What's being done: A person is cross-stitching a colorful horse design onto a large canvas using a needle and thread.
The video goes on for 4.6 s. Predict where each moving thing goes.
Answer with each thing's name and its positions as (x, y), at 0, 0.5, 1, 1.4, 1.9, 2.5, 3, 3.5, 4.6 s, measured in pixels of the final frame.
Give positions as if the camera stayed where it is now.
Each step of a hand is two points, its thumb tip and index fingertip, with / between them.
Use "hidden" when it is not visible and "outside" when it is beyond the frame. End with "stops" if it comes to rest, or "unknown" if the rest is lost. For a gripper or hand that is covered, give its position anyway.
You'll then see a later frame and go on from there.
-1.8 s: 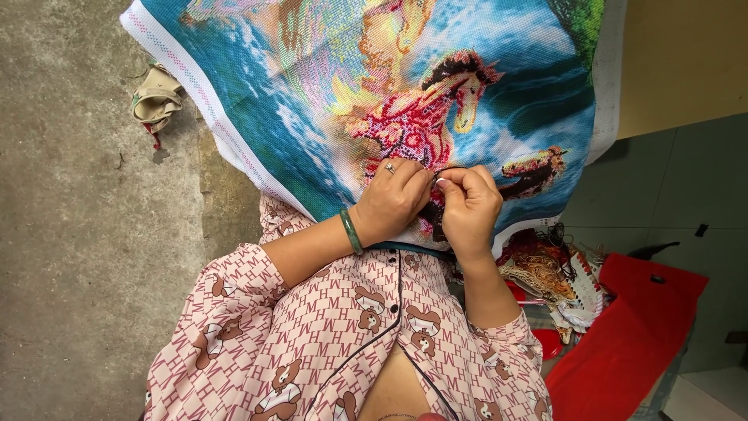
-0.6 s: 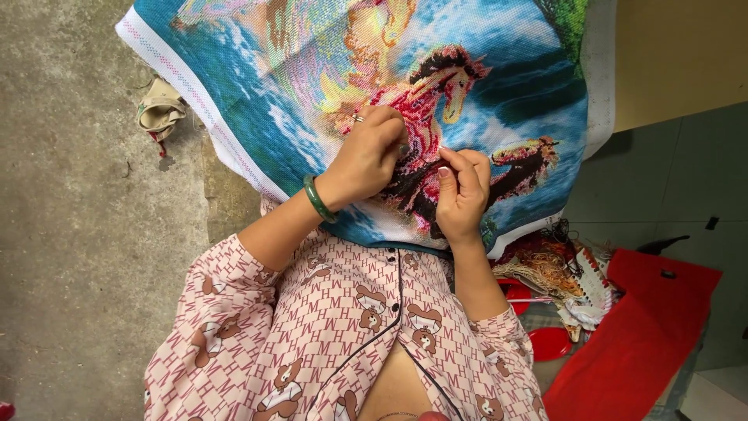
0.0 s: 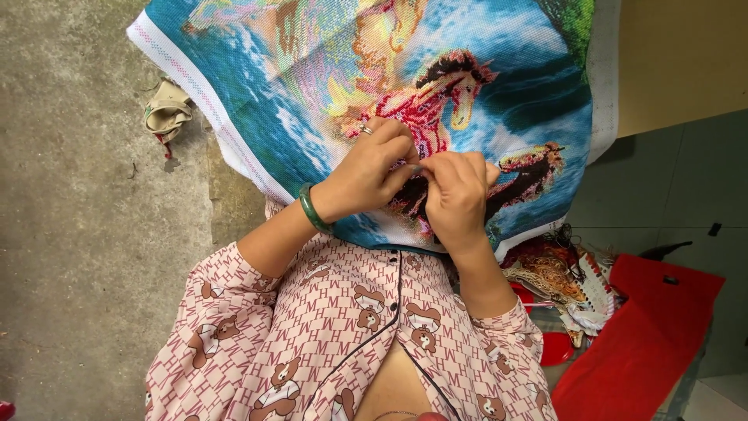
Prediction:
needle with thread: (418, 167) hidden hidden hidden hidden hidden (448, 157) (436, 173) (437, 177)
left hand: (416, 168)/(409, 164) (450, 171)/(524, 108) (462, 168)/(521, 79) (447, 174)/(437, 160) (508, 161)/(492, 159) (451, 161)/(458, 134) (426, 183)/(418, 169) (433, 177)/(424, 163) (435, 169)/(431, 158)
right hand: (421, 160)/(417, 166) (409, 197)/(399, 191) (403, 192)/(396, 183) (400, 188)/(395, 182) (402, 187)/(395, 180) (405, 186)/(396, 182) (457, 153)/(452, 157) (442, 176)/(436, 176) (443, 182)/(443, 179)

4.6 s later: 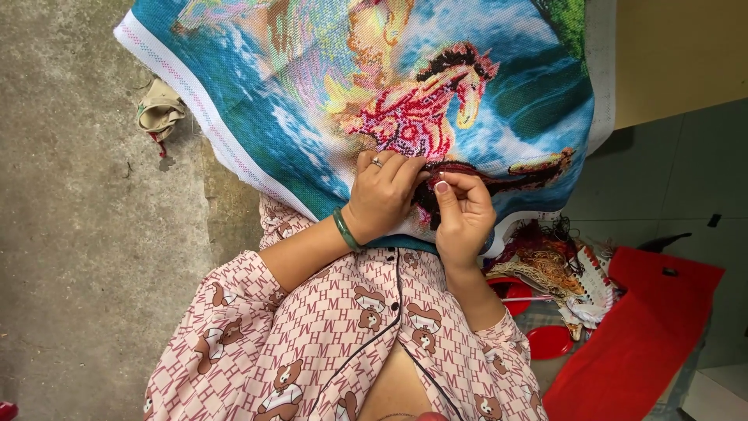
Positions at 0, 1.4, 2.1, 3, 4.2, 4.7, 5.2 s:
needle with thread: (432, 177) (434, 173) (435, 172) (427, 169) (430, 138) (426, 153) (446, 178)
left hand: (430, 168)/(426, 157) (429, 170)/(430, 166) (428, 176)/(433, 166) (426, 178)/(412, 184) (428, 175)/(414, 184) (427, 173)/(419, 180) (428, 171)/(425, 163)
right hand: (438, 182)/(439, 178) (443, 185)/(439, 175) (443, 177)/(439, 174) (435, 165)/(432, 157) (432, 145)/(431, 136) (443, 145)/(425, 148) (447, 185)/(447, 182)

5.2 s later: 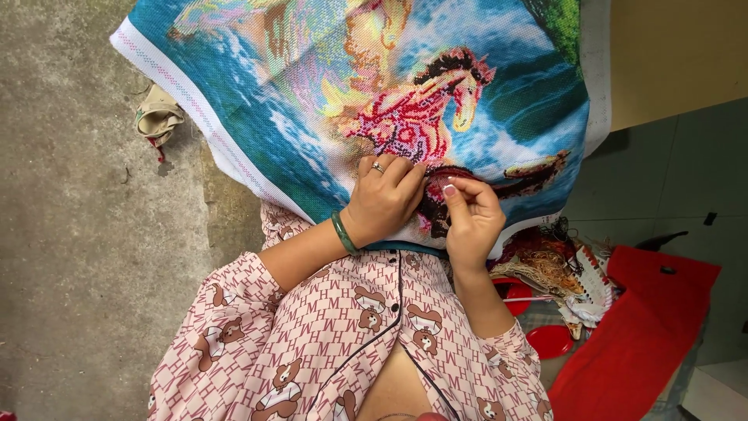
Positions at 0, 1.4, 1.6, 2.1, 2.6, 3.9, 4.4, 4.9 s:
needle with thread: (445, 179) (432, 176) (431, 175) (431, 178) (433, 176) (429, 184) (426, 184) (419, 174)
left hand: (427, 172)/(424, 164) (428, 172)/(423, 174) (428, 173)/(424, 175) (427, 183)/(427, 182) (428, 175)/(425, 174) (432, 181)/(425, 180) stops
right hand: (447, 186)/(447, 183) (439, 187)/(437, 177) (440, 188)/(438, 178) (444, 186)/(436, 180) (446, 183)/(440, 179) (434, 183)/(433, 184) (433, 181)/(459, 176) (415, 170)/(424, 174)

